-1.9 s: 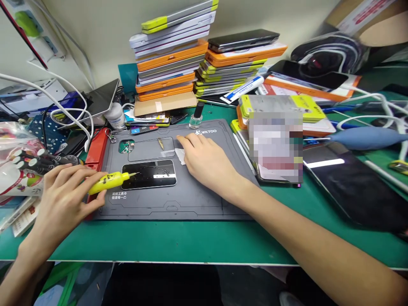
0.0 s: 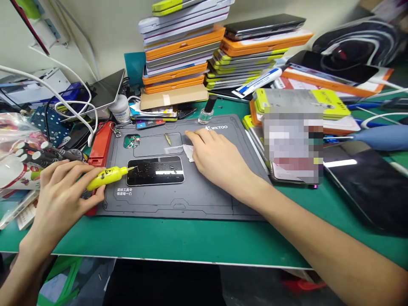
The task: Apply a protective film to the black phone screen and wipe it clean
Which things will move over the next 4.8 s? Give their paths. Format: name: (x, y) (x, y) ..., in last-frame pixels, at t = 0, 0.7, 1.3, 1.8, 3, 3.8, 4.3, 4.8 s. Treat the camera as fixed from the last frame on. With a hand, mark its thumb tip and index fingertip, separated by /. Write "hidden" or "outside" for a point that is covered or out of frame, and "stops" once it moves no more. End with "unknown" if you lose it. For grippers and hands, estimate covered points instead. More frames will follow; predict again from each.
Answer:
yellow squeeze bottle with needle tip: (107, 177) (144, 165) (106, 185) (89, 188) (57, 204) stops
white cleaning wipe: (189, 152) (189, 152) (189, 152) (189, 152) (194, 159) (182, 175) (195, 160) (195, 165)
left hand: (99, 184)/(103, 170) (141, 166)/(143, 157) (101, 193)/(108, 172) (77, 204)/(78, 186) (87, 214)/(85, 200) (134, 186)/(130, 161) (134, 189)/(129, 162) (134, 190)/(129, 162)
right hand: (198, 148)/(188, 135) (197, 147)/(187, 133) (199, 147)/(188, 134) (195, 147)/(185, 135) (192, 147)/(191, 150) (190, 189)/(180, 167) (203, 162)/(196, 162) (204, 164)/(210, 170)

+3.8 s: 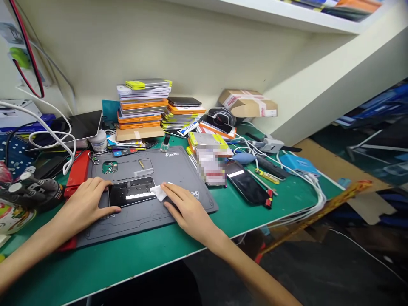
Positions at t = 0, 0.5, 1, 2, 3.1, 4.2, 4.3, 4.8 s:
white cleaning wipe: (160, 192) (168, 179) (169, 182) (168, 189) (148, 193) (136, 195) (141, 204) (135, 208)
left hand: (121, 208)/(112, 187) (121, 211)/(111, 188) (122, 211)/(112, 188) (124, 212)/(114, 191) (124, 212)/(115, 192) (124, 213)/(114, 190) (124, 215)/(114, 190) (104, 196)/(109, 198)
right hand: (167, 202)/(158, 186) (173, 180)/(168, 181) (174, 181)/(178, 185) (175, 186)/(171, 184) (149, 210)/(142, 187) (136, 220)/(132, 190) (138, 230)/(134, 198) (133, 237)/(128, 202)

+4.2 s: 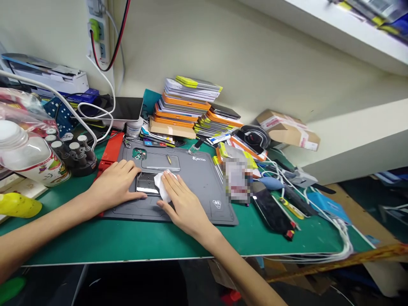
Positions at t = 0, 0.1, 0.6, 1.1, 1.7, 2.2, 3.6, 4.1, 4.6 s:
white cleaning wipe: (162, 183) (165, 193) (159, 195) (153, 202) (140, 192) (138, 190) (166, 180) (173, 186) (172, 192)
left hand: (146, 196)/(139, 173) (146, 198)/(139, 173) (134, 174)/(134, 179) (134, 168)/(132, 179) (133, 170)/(129, 181) (133, 170)/(128, 181) (133, 170)/(126, 183) (132, 171)/(126, 184) (134, 173)/(123, 188)
right hand: (158, 206)/(161, 177) (158, 215)/(163, 184) (153, 221)/(158, 187) (146, 225)/(149, 188) (132, 216)/(136, 184) (127, 213)/(134, 183) (166, 202)/(171, 176) (168, 207)/(174, 179) (168, 207)/(174, 180)

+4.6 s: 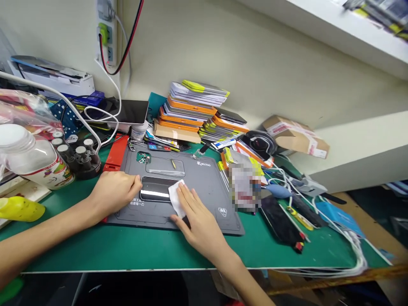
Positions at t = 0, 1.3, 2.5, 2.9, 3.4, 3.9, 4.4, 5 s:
white cleaning wipe: (177, 196) (203, 184) (181, 184) (178, 182) (168, 177) (180, 186) (184, 196) (175, 180)
right hand: (172, 212)/(180, 185) (209, 184)/(204, 184) (173, 214)/(176, 185) (170, 212)/(171, 183) (160, 209)/(161, 180) (172, 213)/(176, 185) (176, 219)/(180, 191) (170, 211)/(173, 183)

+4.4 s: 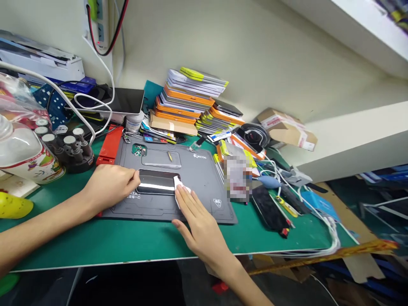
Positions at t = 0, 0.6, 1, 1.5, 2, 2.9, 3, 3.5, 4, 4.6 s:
white cleaning wipe: (180, 187) (171, 172) (166, 170) (158, 170) (154, 178) (144, 180) (144, 179) (165, 168) (176, 172) (178, 182)
right hand: (172, 210)/(176, 182) (166, 203)/(169, 174) (159, 204)/(162, 174) (150, 205)/(152, 173) (142, 213)/(144, 178) (125, 220)/(131, 183) (126, 217)/(132, 182) (152, 202)/(155, 175) (169, 201)/(173, 174) (170, 207)/(176, 180)

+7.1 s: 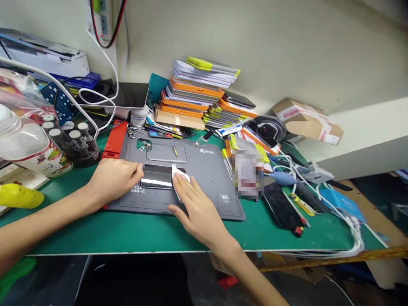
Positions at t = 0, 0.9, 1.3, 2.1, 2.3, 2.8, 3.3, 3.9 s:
white cleaning wipe: (178, 175) (156, 163) (146, 163) (212, 161) (215, 162) (222, 165) hidden hidden
clear screen protector film: (166, 153) (166, 153) (166, 153) (166, 153) (166, 153) (166, 153) (166, 153) (180, 156)
left hand: (140, 166)/(128, 180) (139, 165)/(127, 177) (133, 158)/(122, 174) (138, 156)/(130, 163) (146, 152)/(144, 145) (170, 157)/(171, 133) (168, 153)/(180, 132) (172, 159)/(208, 172)
right hand: (166, 204)/(173, 173) (143, 201)/(150, 169) (130, 203)/(140, 169) (210, 157)/(200, 159) (205, 151)/(197, 154) (200, 157)/(190, 141) (206, 147)/(194, 137) (230, 149)/(193, 159)

